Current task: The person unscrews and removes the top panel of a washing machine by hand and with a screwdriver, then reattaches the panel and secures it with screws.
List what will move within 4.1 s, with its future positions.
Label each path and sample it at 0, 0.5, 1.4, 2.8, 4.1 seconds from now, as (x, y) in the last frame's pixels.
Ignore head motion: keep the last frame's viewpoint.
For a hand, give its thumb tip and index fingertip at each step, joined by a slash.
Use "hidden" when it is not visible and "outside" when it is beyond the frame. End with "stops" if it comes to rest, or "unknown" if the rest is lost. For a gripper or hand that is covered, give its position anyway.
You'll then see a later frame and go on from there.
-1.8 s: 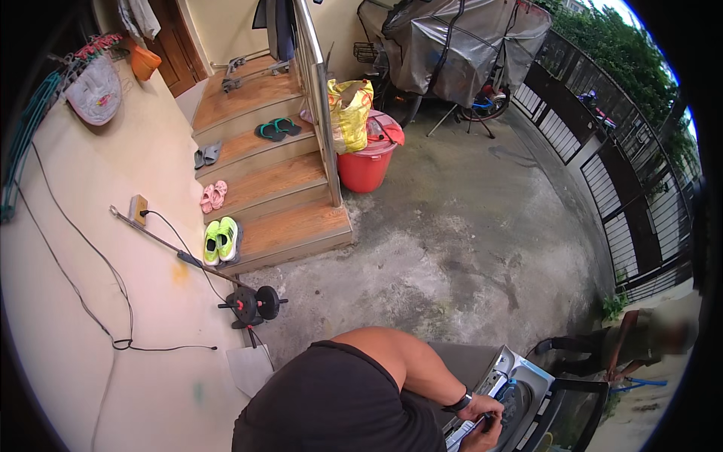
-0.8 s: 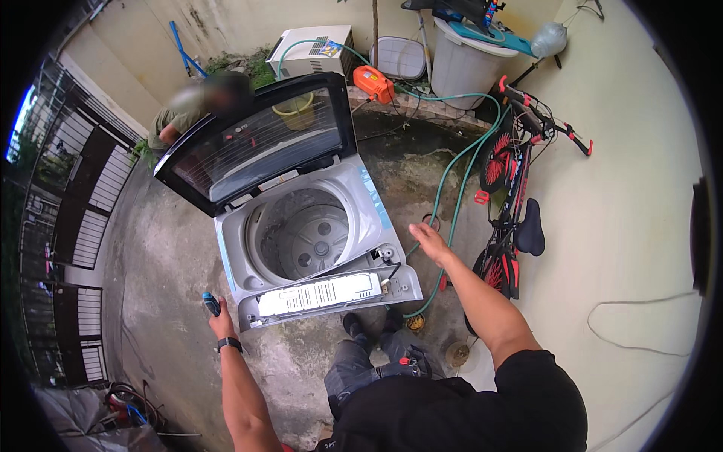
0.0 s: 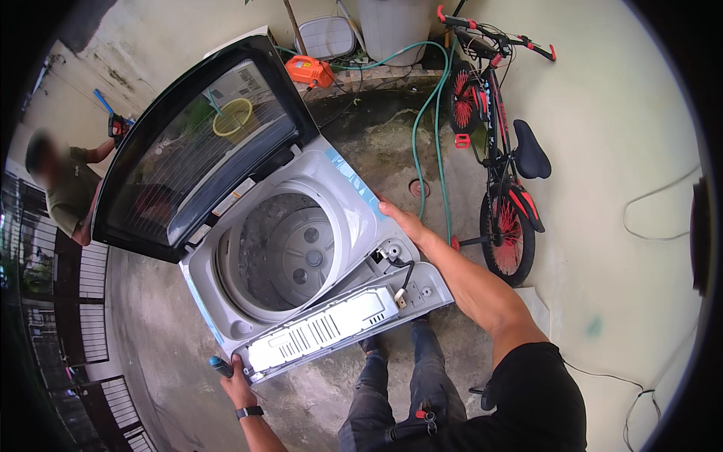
grey top-load washing machine: (285, 251) (301, 273) (342, 303) (359, 294) (359, 294)
blue and black screwdriver: (223, 367) (213, 360) (208, 329) (206, 355) (540, 435)
grey power cord with plug: hidden hidden hidden (520, 176) (500, 330)
left hand: (234, 356)/(239, 358) (228, 356)/(230, 355) (227, 327)/(225, 329) (227, 348)/(215, 361) (543, 444)/(526, 444)
right hand: (382, 204)/(368, 197) (424, 278)/(416, 254) (438, 371)/(447, 347) (588, 161)/(570, 131) outside/(571, 441)

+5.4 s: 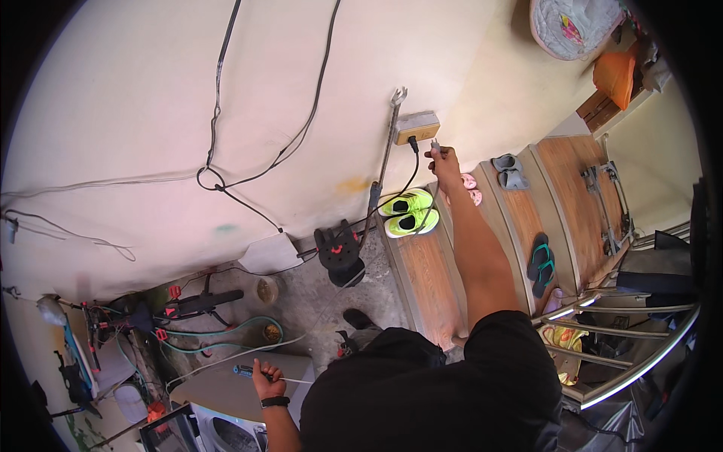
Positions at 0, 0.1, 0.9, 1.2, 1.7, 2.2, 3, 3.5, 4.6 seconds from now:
blue and black screwdriver: (251, 373) (251, 377) (248, 394) outside outside outside outside outside outside
grey power cord with plug: (311, 331) (311, 305) (293, 300) (258, 315) stops
left hand: (253, 357)/(261, 366) (254, 363)/(263, 370) (254, 381)/(261, 375) outside outside outside outside outside outside
right hand: (434, 148)/(432, 150) (431, 147)/(429, 149) (430, 130)/(443, 133) (285, 276)/(271, 262) (290, 415)/(280, 423) (284, 415)/(280, 420) (272, 412)/(268, 410) (254, 419)/(238, 399) (256, 433)/(231, 403)

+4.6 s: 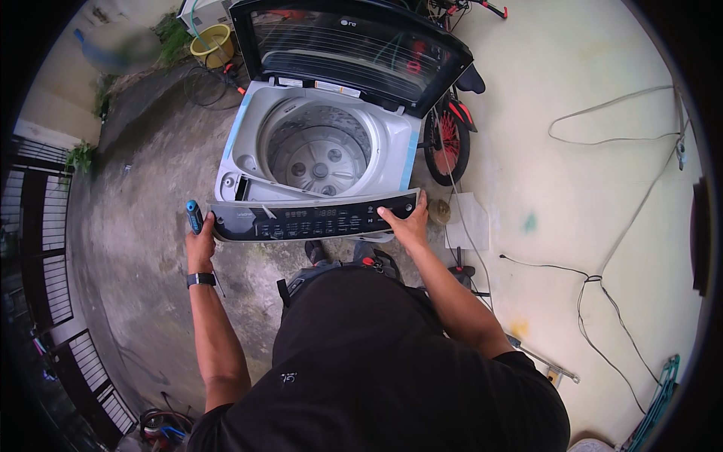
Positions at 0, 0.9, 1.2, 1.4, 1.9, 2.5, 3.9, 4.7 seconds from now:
black-framed glass washer lid: (348, 54) (348, 54) (348, 54) (348, 54) (348, 54) (348, 54) (313, 106) (314, 124)
blue and black screwdriver: (195, 219) (198, 223) (197, 223) (196, 222) (193, 222) (192, 211) (204, 195) (206, 187)
left hand: (211, 213)/(209, 229) (212, 216)/(210, 237) (211, 217)/(209, 237) (211, 216)/(207, 235) (207, 216)/(206, 234) (207, 203)/(204, 224) (220, 192)/(219, 200) (222, 185)/(222, 193)
right hand: (381, 212)/(427, 193) (346, 260)/(329, 236) (345, 258)/(329, 233) (346, 258)/(331, 233) (369, 229)/(416, 192) (380, 225)/(419, 199) (344, 138)/(352, 116) (331, 187)/(333, 170)

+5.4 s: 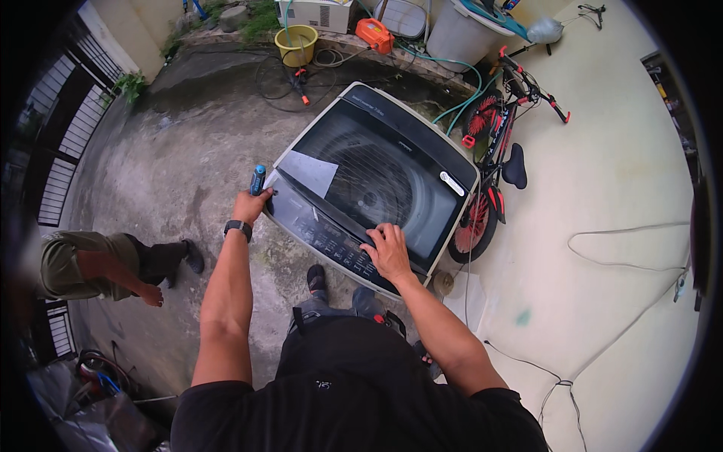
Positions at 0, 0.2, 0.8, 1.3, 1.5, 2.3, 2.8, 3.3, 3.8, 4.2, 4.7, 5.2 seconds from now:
long black and grey control panel: (333, 240) (333, 239) (320, 256) (308, 263) (309, 262) (319, 233) (326, 232) (314, 234) (309, 226) (302, 224) (303, 224) (287, 222)
blue and black screwdriver: (258, 182) (257, 183) (220, 220) (200, 270) (199, 272) (224, 194) (243, 206) (246, 212) (250, 214) (254, 217) (247, 219) (220, 227)
left hand: (270, 190)/(263, 199) (271, 191)/(263, 199) (244, 223)/(240, 217) (233, 275)/(224, 260) (234, 278)/(224, 262) (251, 207)/(251, 186) (256, 200)/(251, 218) (264, 212)/(258, 223) (264, 219)/(263, 228) (266, 224)/(263, 232) (262, 221)/(260, 230) (221, 219)/(238, 218)
right hand: (363, 246)/(368, 233) (363, 247)/(368, 232) (371, 243)/(373, 231) (369, 248)/(370, 234) (365, 251)/(368, 235) (359, 300)/(364, 249) (349, 292)/(356, 248) (315, 257)/(317, 239) (270, 226)/(273, 218) (275, 228)/(274, 224) (276, 229)/(273, 224) (263, 237)/(266, 230)

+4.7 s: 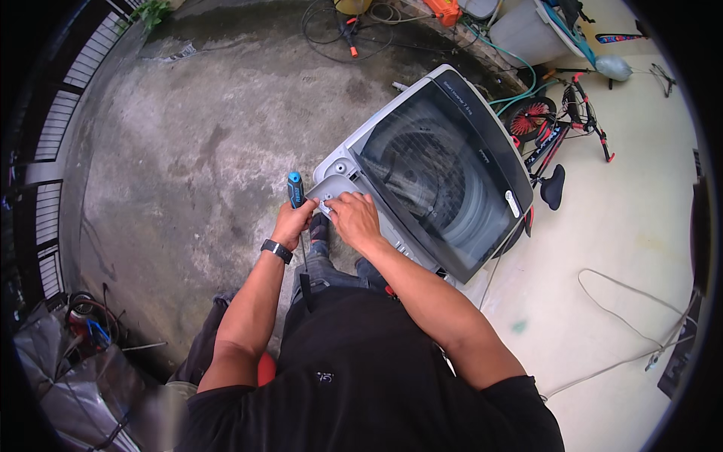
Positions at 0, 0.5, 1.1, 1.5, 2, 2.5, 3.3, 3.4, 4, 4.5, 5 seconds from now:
long black and grey control panel: (382, 228) (379, 237) (392, 266) stops
blue and black screwdriver: (296, 192) (267, 203) (297, 168) (336, 156) (438, 184) (413, 198) (430, 218) (430, 218) (361, 192) (368, 178) (354, 184)
left hand: (315, 199)/(310, 208) (270, 194)/(291, 195) (309, 203)/(322, 190) (318, 239)/(327, 239) (319, 246)/(325, 239) (329, 237)/(334, 236) (332, 231)/(334, 225) (332, 232)/(334, 225) (328, 212)/(336, 202) stops
right hand: (333, 213)/(329, 206) (324, 228)/(327, 218) (344, 229)/(336, 232) (367, 219)/(355, 218) (380, 227)/(376, 221) (363, 237)/(363, 229) (365, 233)/(367, 222) (364, 233)/(366, 222) (342, 213)/(344, 202) (342, 207)/(344, 199) (338, 209)/(338, 197)

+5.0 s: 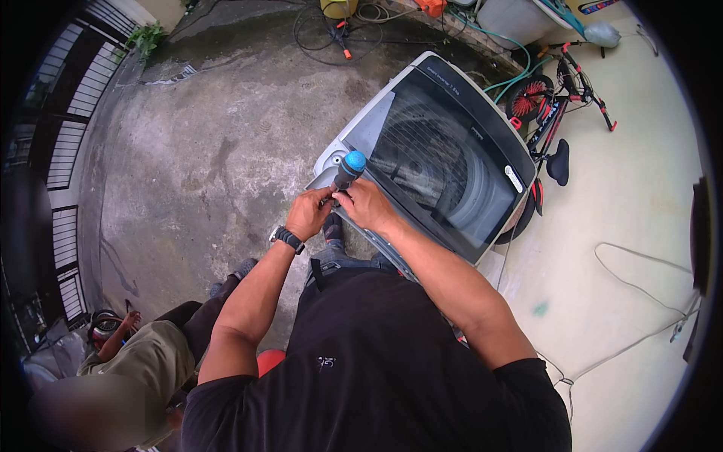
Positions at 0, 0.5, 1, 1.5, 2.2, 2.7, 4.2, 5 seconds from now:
blue and black screwdriver: (349, 172) (346, 182) (352, 187) (350, 181) (339, 196) (355, 190) (376, 154) (324, 160)
right hand: (336, 197)/(335, 185) (337, 202)/(335, 191) (338, 202)/(335, 194) (336, 203)/(334, 195) (337, 209)/(335, 200) (339, 203)/(338, 196) (351, 194)/(350, 189) (345, 202)/(346, 192)

